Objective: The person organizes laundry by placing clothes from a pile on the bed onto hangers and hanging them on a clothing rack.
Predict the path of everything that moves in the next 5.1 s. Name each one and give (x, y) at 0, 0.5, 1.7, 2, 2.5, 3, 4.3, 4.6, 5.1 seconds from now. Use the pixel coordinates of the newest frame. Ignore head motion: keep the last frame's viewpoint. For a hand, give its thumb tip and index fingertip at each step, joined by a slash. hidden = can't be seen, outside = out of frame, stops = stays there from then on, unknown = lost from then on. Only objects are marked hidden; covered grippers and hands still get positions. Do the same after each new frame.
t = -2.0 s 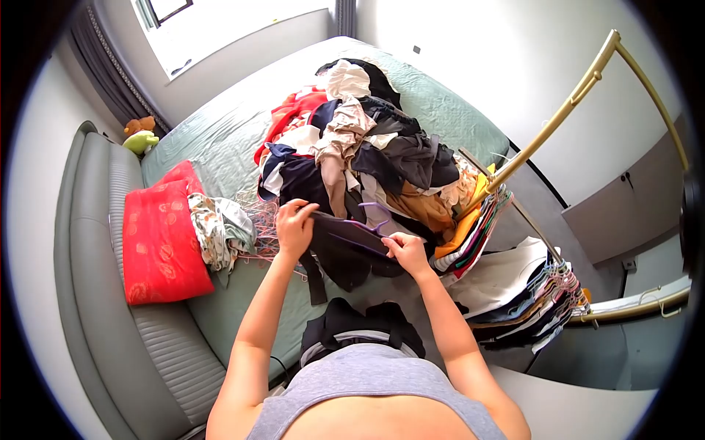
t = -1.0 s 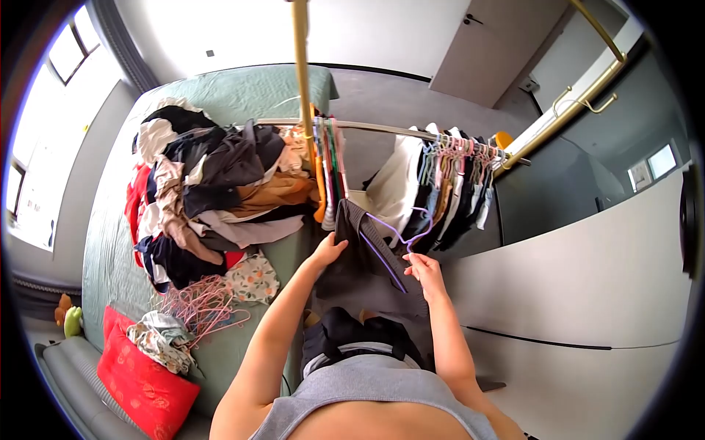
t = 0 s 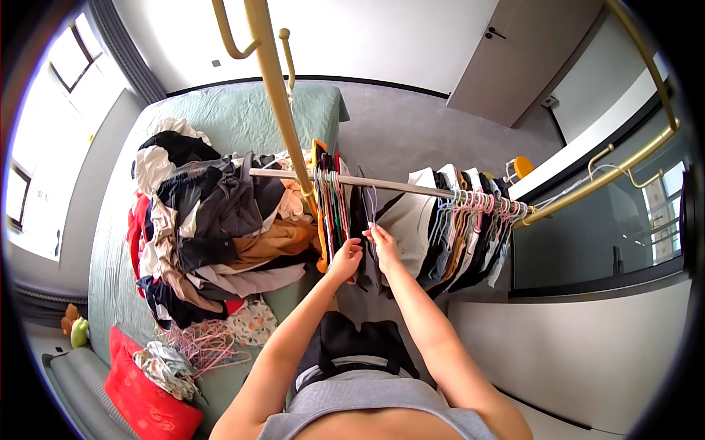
dark brown top: (362, 225) (350, 201) hidden hidden hidden hidden hidden hidden hidden
purple hanger: (371, 209) (344, 197) hidden hidden hidden hidden hidden hidden hidden
dusty pink top: (165, 255) (165, 255) (163, 246) (154, 256) (172, 285) (187, 318) (216, 407) (204, 409) (202, 409)
pale pink hanger: hidden hidden hidden hidden hidden hidden hidden (212, 342) (187, 341)
left hand: (360, 252)/(359, 240) (336, 235)/(335, 226) (184, 287)/(173, 298) (183, 301)/(182, 300) (191, 335)/(184, 332) (203, 345)/(195, 335) (217, 425)/(204, 419) (221, 423)/(208, 418) (210, 412)/(198, 408)
right hand: (374, 227)/(368, 224) (350, 207)/(348, 207) (263, 278)/(259, 273) (213, 278)/(214, 275) (188, 293)/(185, 284) (211, 324)/(191, 304) (218, 371)/(216, 367) (222, 341)/(221, 330) (205, 339)/(206, 337)

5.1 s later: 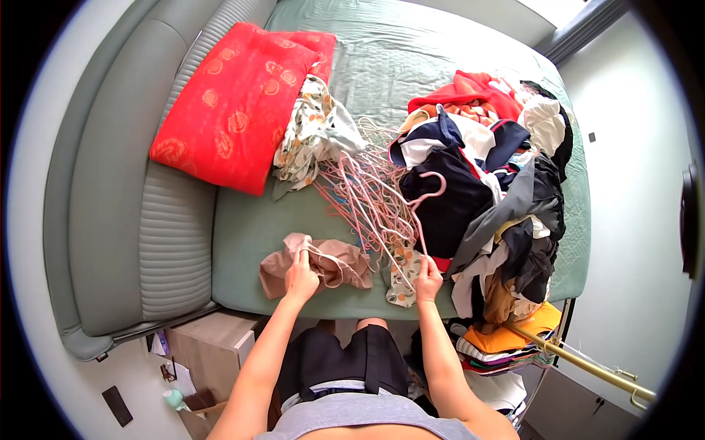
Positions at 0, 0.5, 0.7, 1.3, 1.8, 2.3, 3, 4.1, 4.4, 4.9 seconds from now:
dusty pink top: (319, 265) (322, 273) (317, 277) (332, 287) (311, 288) (333, 321) (337, 333) (319, 320) (319, 319) (368, 363)
pale pink hanger: (405, 218) (410, 218) (415, 226) (369, 275) (367, 310) (383, 319) (359, 311) (304, 290) (307, 286) (407, 347)
left hand: (310, 268)/(306, 243) (304, 267)/(301, 245) (299, 268)/(294, 247) (331, 268)/(334, 251) (301, 259)/(299, 229) (360, 332)/(373, 319) (349, 313)/(345, 301) (272, 300)/(269, 293) (276, 294)/(275, 286) (346, 316)/(341, 312)
right hand: (424, 259)/(423, 255) (419, 256)/(414, 253) (422, 270)/(417, 268) (386, 291)/(384, 285) (397, 320)/(391, 323) (398, 311)/(391, 314) (380, 317)/(386, 312) (412, 303)/(418, 301) (377, 327)/(381, 324) (415, 359)/(427, 363)

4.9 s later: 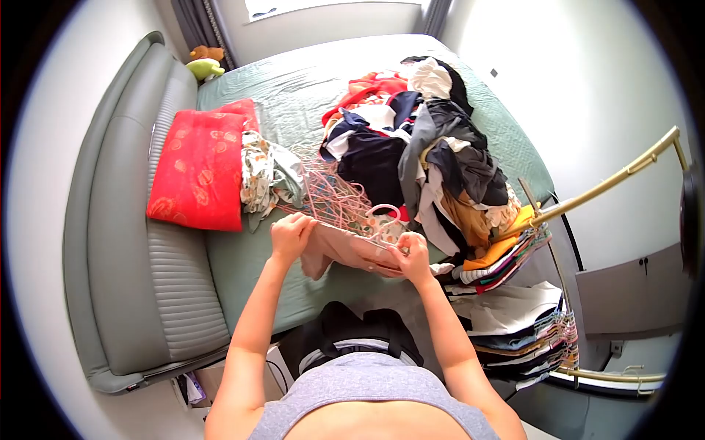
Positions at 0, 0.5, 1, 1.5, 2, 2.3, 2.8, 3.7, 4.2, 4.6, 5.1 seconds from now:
dusty pink top: (347, 250) (446, 297) (485, 353) (535, 311) (522, 282) (516, 269) (540, 250) hidden hidden hidden hidden
pale pink hanger: (372, 231) (484, 293) (498, 338) (539, 310) (539, 261) (527, 253) hidden hidden hidden hidden hidden
dark gray trousers: (433, 132) (433, 132) (433, 132) (433, 132) (433, 132) (433, 132) (433, 132) (433, 132) (443, 134) (435, 166) (400, 226)
left hand: (314, 220)/(311, 222) (399, 238)/(392, 245) (477, 302)/(474, 296) (517, 301)/(515, 299) (533, 264)/(533, 263) (526, 254)/(525, 254) (461, 185)/(445, 179) (418, 187)/(409, 186) (434, 159)/(434, 154) (418, 219)/(411, 207) (407, 232)/(404, 221)
right hand: (391, 246)/(401, 244) (488, 310)/(490, 307) (496, 351)/(490, 349) (536, 318)/(531, 315) (535, 263)/(532, 261) (521, 260)/(520, 260) (512, 248)/(517, 237) (461, 215)/(459, 209) (457, 198)/(456, 197) (436, 185)/(441, 176) (442, 240)/(443, 239)

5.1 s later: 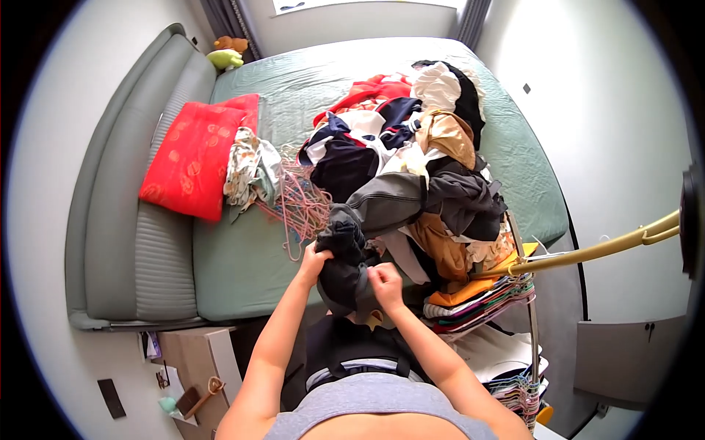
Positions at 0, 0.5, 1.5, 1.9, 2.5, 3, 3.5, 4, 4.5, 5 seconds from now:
dark gray trousers: (355, 244) (252, 273) (265, 278) (251, 261) (251, 264) (242, 262) (260, 282) (289, 284) (346, 314) (385, 332)
pink hanger: hidden hidden hidden (299, 210) (263, 207) (262, 246) (282, 264) (338, 281) (417, 323) (405, 354)
left hand: (330, 255)/(333, 243) (213, 264)/(211, 248) (234, 265)/(233, 259) (223, 241)/(223, 243) (216, 234)/(217, 239) (228, 228)/(224, 225) (239, 261)/(230, 257) (280, 281)/(275, 276) (338, 325)/(334, 319) (343, 330)/(350, 322)
right hand: (367, 272)/(372, 271) (265, 282)/(266, 277) (274, 248)/(280, 242) (309, 223)/(320, 223) (279, 212)/(279, 213) (248, 232)/(256, 242) (280, 246)/(283, 259) (336, 304)/(344, 298) (376, 371)/(390, 361) (447, 394)/(454, 396)

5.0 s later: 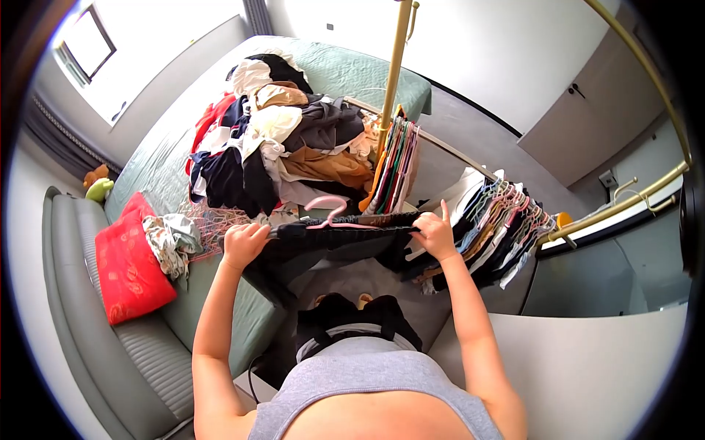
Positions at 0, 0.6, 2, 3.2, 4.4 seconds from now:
dark gray trousers: (331, 244) (353, 257) (402, 295) (429, 221) (440, 223)
pink hanger: (331, 221) (356, 240) (426, 272) (469, 185) (483, 199)
left hand: (269, 241)/(266, 228) (306, 240)/(305, 230) (394, 259)/(400, 247) (442, 175)/(446, 171) (472, 182)/(477, 159)
right hand: (412, 233)/(417, 227) (370, 253)/(380, 242) (418, 296)/(416, 298) (466, 189)/(461, 193) (473, 202)/(473, 210)

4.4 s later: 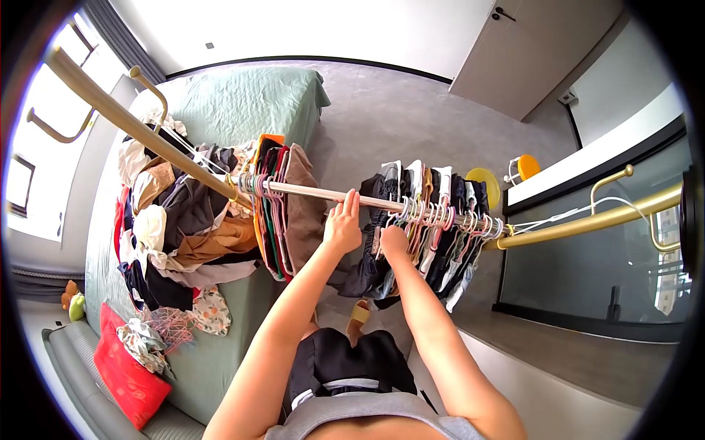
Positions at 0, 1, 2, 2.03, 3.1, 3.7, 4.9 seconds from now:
dark gray trousers: (369, 236) (382, 207) stops
cream garment: (150, 231) (150, 231) (162, 235) (165, 233) (131, 345) (160, 403) (167, 388)
yellow patterned garment with black sleeves: hidden (165, 277) (152, 288) stops
left hand: (356, 227)/(355, 193) (158, 288)/(148, 284) (135, 328)/(133, 324) (138, 327)/(135, 323) (120, 391)/(118, 382) (159, 415)/(157, 410) (176, 376)/(171, 381)
right hand: (381, 230)/(384, 238) (191, 281)/(201, 289) (157, 245)/(163, 221) (160, 243)/(167, 221) (155, 322)/(153, 317) (137, 379)/(134, 377) (150, 395)/(152, 396)

